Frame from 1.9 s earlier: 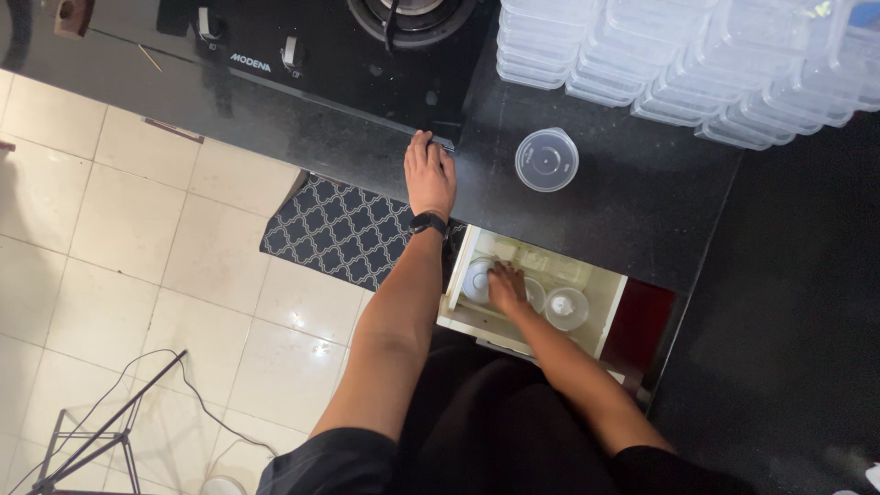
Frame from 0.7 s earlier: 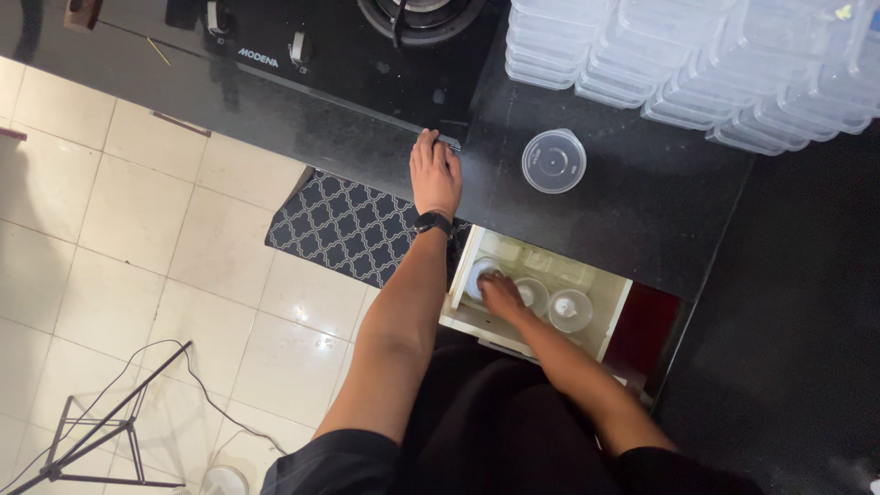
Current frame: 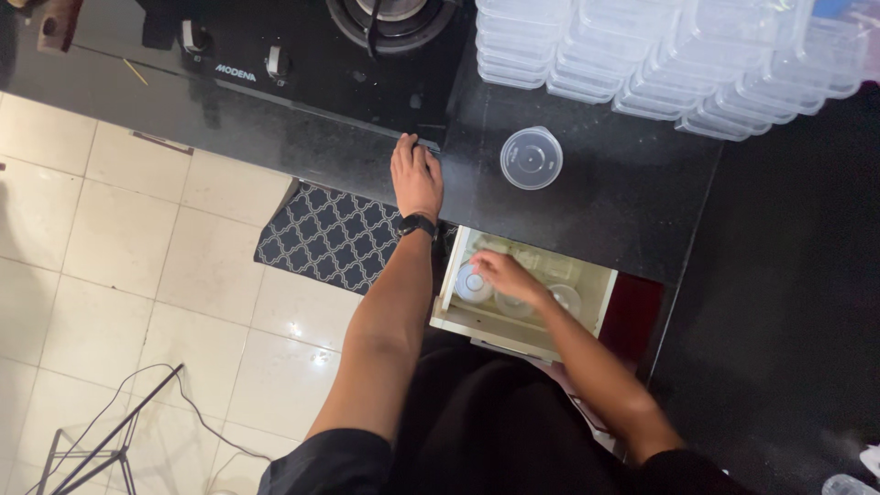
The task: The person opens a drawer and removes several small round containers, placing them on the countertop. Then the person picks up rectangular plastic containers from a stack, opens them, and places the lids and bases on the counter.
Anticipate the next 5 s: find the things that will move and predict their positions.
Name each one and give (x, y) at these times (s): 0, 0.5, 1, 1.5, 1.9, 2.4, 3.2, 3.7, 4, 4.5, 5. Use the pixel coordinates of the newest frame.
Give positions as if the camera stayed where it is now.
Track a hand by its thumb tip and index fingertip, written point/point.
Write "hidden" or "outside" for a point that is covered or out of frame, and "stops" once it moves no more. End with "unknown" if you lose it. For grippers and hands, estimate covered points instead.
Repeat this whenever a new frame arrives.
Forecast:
small round clear container: (531, 158) (531, 158) (542, 174) (614, 172) (622, 198) (653, 214) (603, 225) (557, 263) (516, 283) (498, 259) (481, 265)
right hand: (476, 266)/(472, 265) (527, 207)/(530, 187) (538, 207)/(541, 206) (623, 209)/(622, 208) (642, 219)/(638, 217) (638, 245)/(651, 239) (587, 244)/(638, 203) (580, 263)/(586, 250) (528, 285)/(529, 278) (515, 257)/(511, 248) (495, 251)/(487, 242)

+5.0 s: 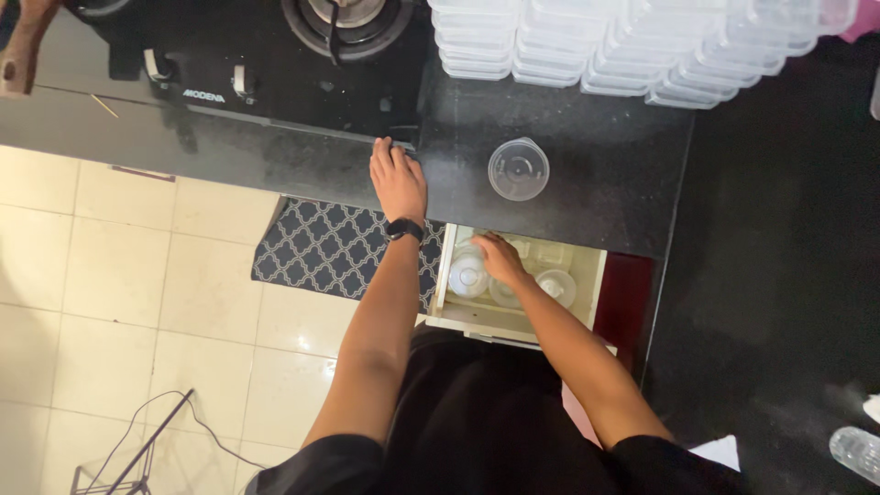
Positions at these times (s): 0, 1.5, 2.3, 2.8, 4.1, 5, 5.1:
small round clear container: (518, 169) (518, 169) (518, 169) (520, 165) (482, 248) (469, 268) (468, 268)
right hand: (482, 248)/(473, 240) (478, 284)/(462, 277) (491, 242)/(487, 233) (509, 186)/(542, 139) (498, 248)/(497, 246) (481, 255)/(474, 251) (481, 257)/(475, 253)

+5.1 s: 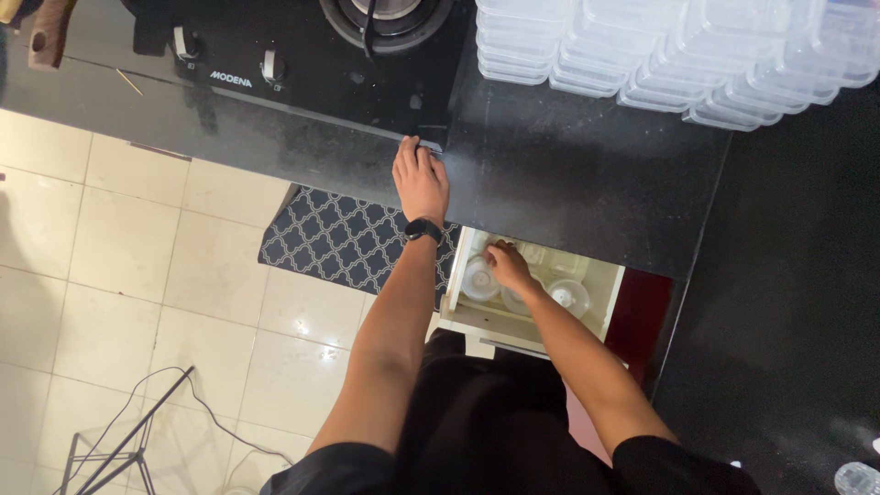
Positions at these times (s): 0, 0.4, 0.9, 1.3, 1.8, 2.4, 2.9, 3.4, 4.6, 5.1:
white kitchen drawer: (533, 296) (533, 296) (533, 296) (533, 296) (533, 296) (533, 296) (533, 296) (533, 296) (557, 247) (561, 243)
left hand: (431, 157)/(427, 148) (433, 159)/(427, 148) (433, 157)/(428, 149) (433, 157)/(427, 148) (433, 158)/(427, 149) (429, 154)/(426, 146) (433, 150)/(428, 144) (439, 150)/(435, 144) (443, 145)/(438, 136) (446, 147)/(439, 138)
right hand: (493, 261)/(488, 256) (491, 263)/(486, 260) (482, 284)/(476, 276) (483, 297)/(473, 287) (486, 301)/(477, 285) (480, 299)/(476, 291) (504, 340)/(502, 313) (526, 341)/(511, 315) (545, 255)/(569, 226) (554, 239)/(561, 217)

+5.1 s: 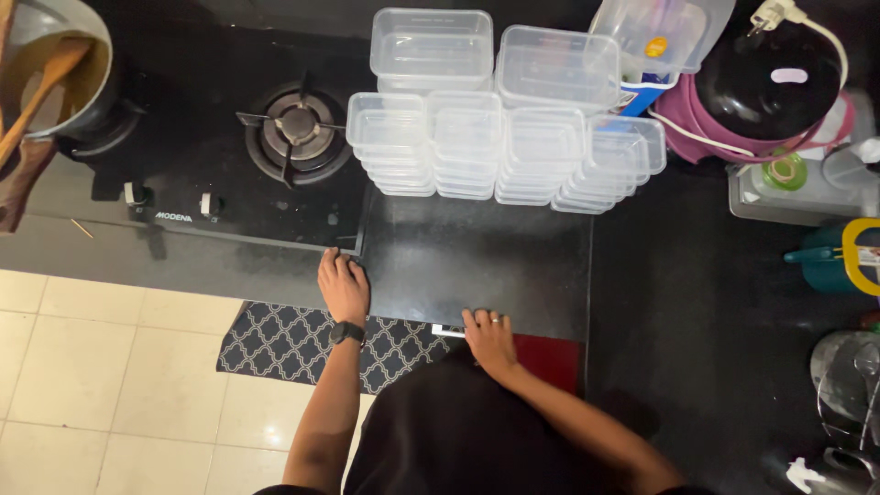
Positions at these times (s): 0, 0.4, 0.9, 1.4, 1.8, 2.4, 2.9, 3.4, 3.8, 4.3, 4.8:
left hand: (352, 263)/(346, 256) (352, 263)/(347, 257) (351, 265)/(345, 259) (358, 261)/(357, 254) (376, 253)/(378, 248) (405, 246)/(406, 239) (458, 250)/(460, 244) (461, 256)/(463, 246) stops
right hand: (465, 329)/(466, 309) (454, 331)/(465, 306) (461, 305)/(470, 298) (445, 281)/(450, 280) (445, 275)/(448, 278) (466, 277)/(463, 278) (540, 267)/(533, 267) (567, 235)/(564, 233) (584, 222)/(594, 231) (587, 218)/(601, 230) (588, 217)/(602, 228)

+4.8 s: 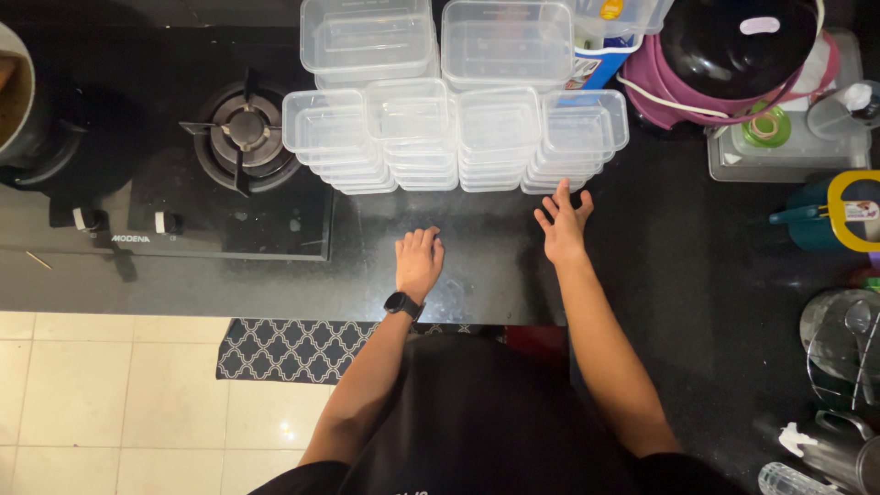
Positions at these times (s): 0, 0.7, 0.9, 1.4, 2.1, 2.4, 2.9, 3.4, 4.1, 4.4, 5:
small rectangular clear container with lid: (584, 121) (584, 121) (584, 121) (583, 122) (606, 174) (553, 231) (507, 245) (503, 252) (499, 252) (504, 264) (497, 271)
left hand: (439, 242)/(437, 230) (438, 243)/(437, 231) (439, 242)/(437, 230) (438, 243)/(436, 231) (438, 244)/(437, 232) (437, 244)/(436, 232) (434, 246)/(434, 236) (510, 280)/(517, 232) (512, 249)/(496, 222) (526, 255)/(508, 229) (508, 256)/(501, 233)
right hand: (566, 184)/(585, 192) (612, 178)/(607, 177) (633, 158)/(622, 161) (627, 139)/(622, 139) (647, 190)/(643, 187) (594, 241)/(591, 235) (543, 258)/(540, 253) (525, 265)/(522, 261) (532, 245)/(510, 227) (527, 246)/(509, 234) (520, 245)/(501, 240)

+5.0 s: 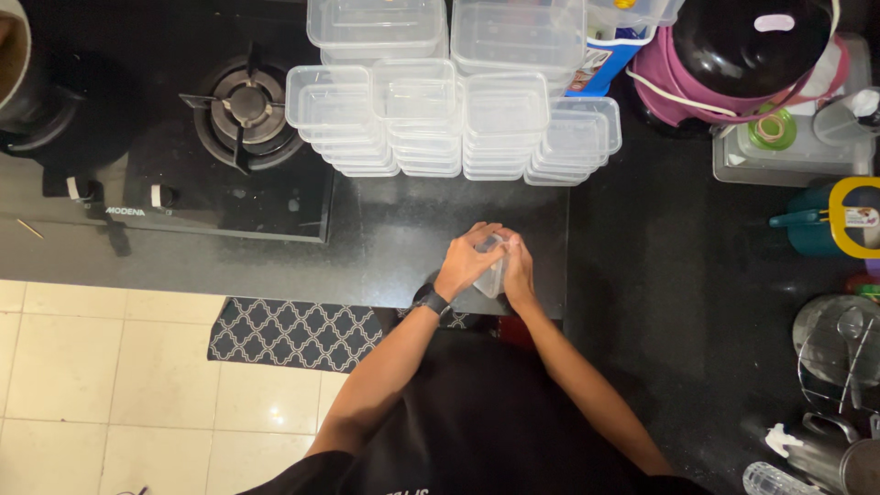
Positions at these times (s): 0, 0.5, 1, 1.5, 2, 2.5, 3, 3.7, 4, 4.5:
small rectangular clear container with lid: (492, 263) (496, 253) (494, 252) (637, 273) (649, 308) (632, 290) (514, 257) (495, 252) (489, 250) (496, 254)
left hand: (503, 248)/(498, 225) (511, 284)/(490, 220) (502, 276)/(484, 217) (617, 328)/(663, 236) (625, 359)/(675, 285) (617, 341)/(647, 258) (510, 296)/(516, 221) (504, 258)/(478, 217) (505, 264)/(475, 211) (498, 272)/(483, 221)
right hand: (517, 238)/(498, 232) (522, 231)/(499, 230) (522, 231)/(494, 229) (404, 327)/(391, 332) (367, 362)/(362, 380) (395, 351)/(397, 359) (555, 240)/(502, 243) (515, 252)/(506, 223) (505, 241)/(500, 221) (515, 242)/(503, 223)

